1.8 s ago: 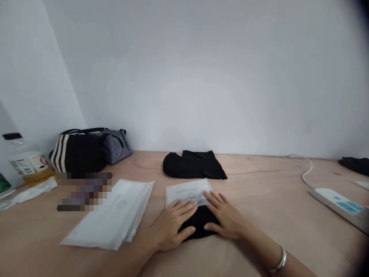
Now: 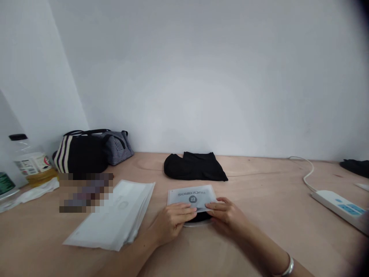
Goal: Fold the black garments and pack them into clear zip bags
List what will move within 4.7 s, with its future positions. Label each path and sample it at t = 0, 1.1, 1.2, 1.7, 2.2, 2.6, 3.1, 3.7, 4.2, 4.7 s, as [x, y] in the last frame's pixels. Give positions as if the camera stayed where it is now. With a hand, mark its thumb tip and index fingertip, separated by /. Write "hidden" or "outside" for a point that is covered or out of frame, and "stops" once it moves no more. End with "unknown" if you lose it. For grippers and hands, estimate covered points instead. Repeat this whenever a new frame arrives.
black garment: [195, 208] [192, 201] [191, 202] [200, 208] [196, 203] [205, 202] [265, 203] stops
clear zip bag with logo: [193, 202] [193, 202] [192, 202] [200, 206] [197, 202] [205, 202] [265, 203] stops
black garment: [196, 166] [196, 166] [196, 166] [196, 166] [196, 166] [196, 166] [196, 166] [195, 166] [195, 165] [201, 225]
left hand: [184, 218]/[198, 216] [166, 214]/[170, 220] [166, 213]/[170, 219] [195, 213]/[199, 196] [194, 209]/[193, 192] [168, 187]/[173, 183] [183, 196]/[182, 192] unknown
right hand: [213, 219]/[207, 217] [184, 221]/[185, 223] [202, 219]/[202, 223] [206, 210]/[201, 197] [195, 212]/[193, 192] [188, 229]/[187, 202] [233, 182]/[243, 177] [212, 176]/[210, 177] [215, 176]/[211, 176] [214, 209]/[211, 200]

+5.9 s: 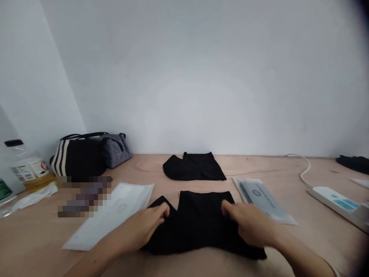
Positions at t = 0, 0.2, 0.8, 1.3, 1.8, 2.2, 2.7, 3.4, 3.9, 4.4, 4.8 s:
black garment: [199, 224] [197, 211] [193, 207] [195, 208] [195, 208] [199, 207] [209, 206] [193, 206] [189, 200] [195, 205] [194, 204]
left hand: [162, 220]/[167, 221] [169, 191]/[172, 190] [187, 211]/[184, 195] [156, 204]/[164, 192] [148, 219]/[158, 191] [176, 189]/[173, 177] [211, 218]/[212, 203] [184, 235]/[169, 200] [186, 235]/[168, 194] [196, 227]/[194, 200] [189, 225]/[191, 192]
right hand: [247, 226]/[227, 217] [230, 193]/[218, 190] [201, 215]/[201, 197] [183, 212]/[183, 196] unknown

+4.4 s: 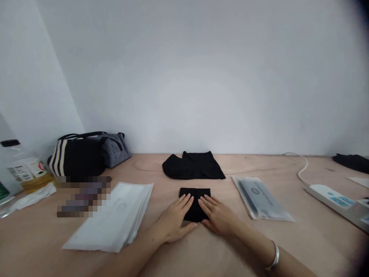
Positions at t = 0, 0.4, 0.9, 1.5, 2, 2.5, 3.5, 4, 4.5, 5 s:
black garment: [195, 204] [194, 203] [197, 210] [208, 199] [208, 198] [209, 196] [203, 205] [203, 208] [201, 232] [202, 231]
clear zip bag with logo: [112, 215] [112, 215] [112, 215] [112, 215] [111, 217] [133, 216] [173, 214] [172, 212] [183, 207] [183, 205]
left hand: [195, 225]/[194, 199] [189, 223]/[190, 191] [187, 199]/[188, 188] [156, 193]/[155, 193] [144, 201]/[133, 206] unknown
right hand: [203, 222]/[198, 201] [207, 212]/[198, 201] [211, 198]/[206, 189] [207, 197]/[211, 195] [203, 213]/[202, 195] [205, 210]/[200, 195] [197, 210]/[191, 194] [191, 220]/[185, 205] [201, 229]/[204, 209] [213, 247]/[198, 208]

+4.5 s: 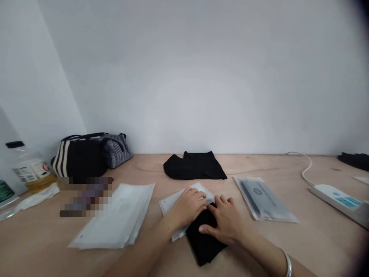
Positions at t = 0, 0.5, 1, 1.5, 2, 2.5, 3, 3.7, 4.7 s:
black garment: [203, 232] [204, 231] [201, 223] [197, 217] [192, 207] [193, 206] [196, 200] [197, 201] [196, 205]
clear zip bag with logo: [183, 208] [184, 205] [190, 200] [188, 201] [189, 202] [191, 205] [195, 199] [197, 201] [196, 203]
left hand: [204, 209]/[207, 209] [199, 232]/[205, 213] [194, 228]/[202, 211] [194, 232]/[201, 210] [189, 226]/[201, 211] [180, 225]/[197, 216] [180, 212]/[185, 204] [169, 214]/[171, 221] [198, 208]/[197, 194]
right hand: [203, 230]/[206, 209] [215, 249]/[200, 208] [214, 247]/[201, 207] [209, 237]/[202, 210] [206, 216]/[203, 213] [214, 215]/[208, 212] [220, 216]/[205, 205] [179, 217]/[180, 219] [200, 221]/[195, 194]

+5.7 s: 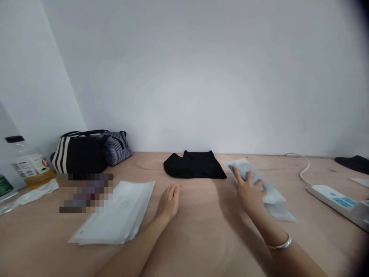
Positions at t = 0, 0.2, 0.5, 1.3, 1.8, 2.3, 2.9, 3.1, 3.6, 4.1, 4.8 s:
black garment: [258, 183] [260, 192] [263, 194] stops
clear zip bag with logo: [258, 182] [261, 192] stops
black garment: [195, 165] [195, 165] [195, 165] [195, 173] [200, 205] [201, 224] [199, 223] [195, 220] [198, 228] [199, 205] [196, 206]
left hand: [177, 187]/[182, 187] [182, 190]/[185, 192] [182, 190]/[184, 183] [178, 189]/[180, 190] [190, 215]/[190, 198] [199, 214]/[194, 196] [188, 225]/[190, 201] [167, 274]/[175, 243] [159, 246]/[164, 250] [179, 190]/[182, 184] [174, 201]/[174, 187]
right hand: [239, 184]/[235, 171] [238, 187]/[248, 182] [220, 181]/[218, 180] [217, 192]/[217, 195] [208, 207]/[208, 190] [206, 202]/[206, 188] [207, 208]/[203, 194] [223, 253]/[220, 230] [262, 252]/[243, 244] [222, 192]/[215, 187] [194, 208]/[194, 192]

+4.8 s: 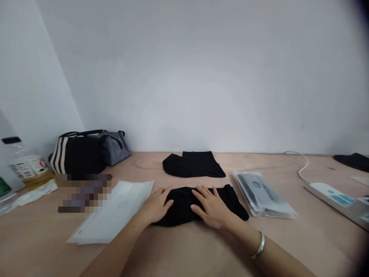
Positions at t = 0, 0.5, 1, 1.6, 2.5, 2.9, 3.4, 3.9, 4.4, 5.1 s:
black garment: [195, 205] [195, 202] [205, 200] [202, 200] [193, 196] [193, 197] [194, 205] [193, 205] [204, 200] [206, 197]
clear zip bag with logo: [114, 211] [114, 211] [114, 211] [114, 211] [114, 211] [114, 211] [114, 211] [114, 211] [114, 211] [134, 207]
left hand: [173, 200]/[173, 187] [156, 200]/[161, 184] [189, 194]/[193, 186] [185, 226]/[172, 194] [189, 218]/[192, 188] [192, 217]/[193, 194] [183, 198]/[184, 184] [188, 203]/[191, 190] [163, 189]/[163, 188] [151, 184]/[150, 191]
right hand: [193, 208]/[192, 191] [175, 211]/[179, 191] [221, 197]/[222, 185] [219, 187]/[222, 178] [206, 213]/[196, 192] [205, 211]/[197, 204] [210, 195]/[205, 186] [198, 208]/[191, 194] [201, 200]/[206, 197] [206, 218]/[199, 189]

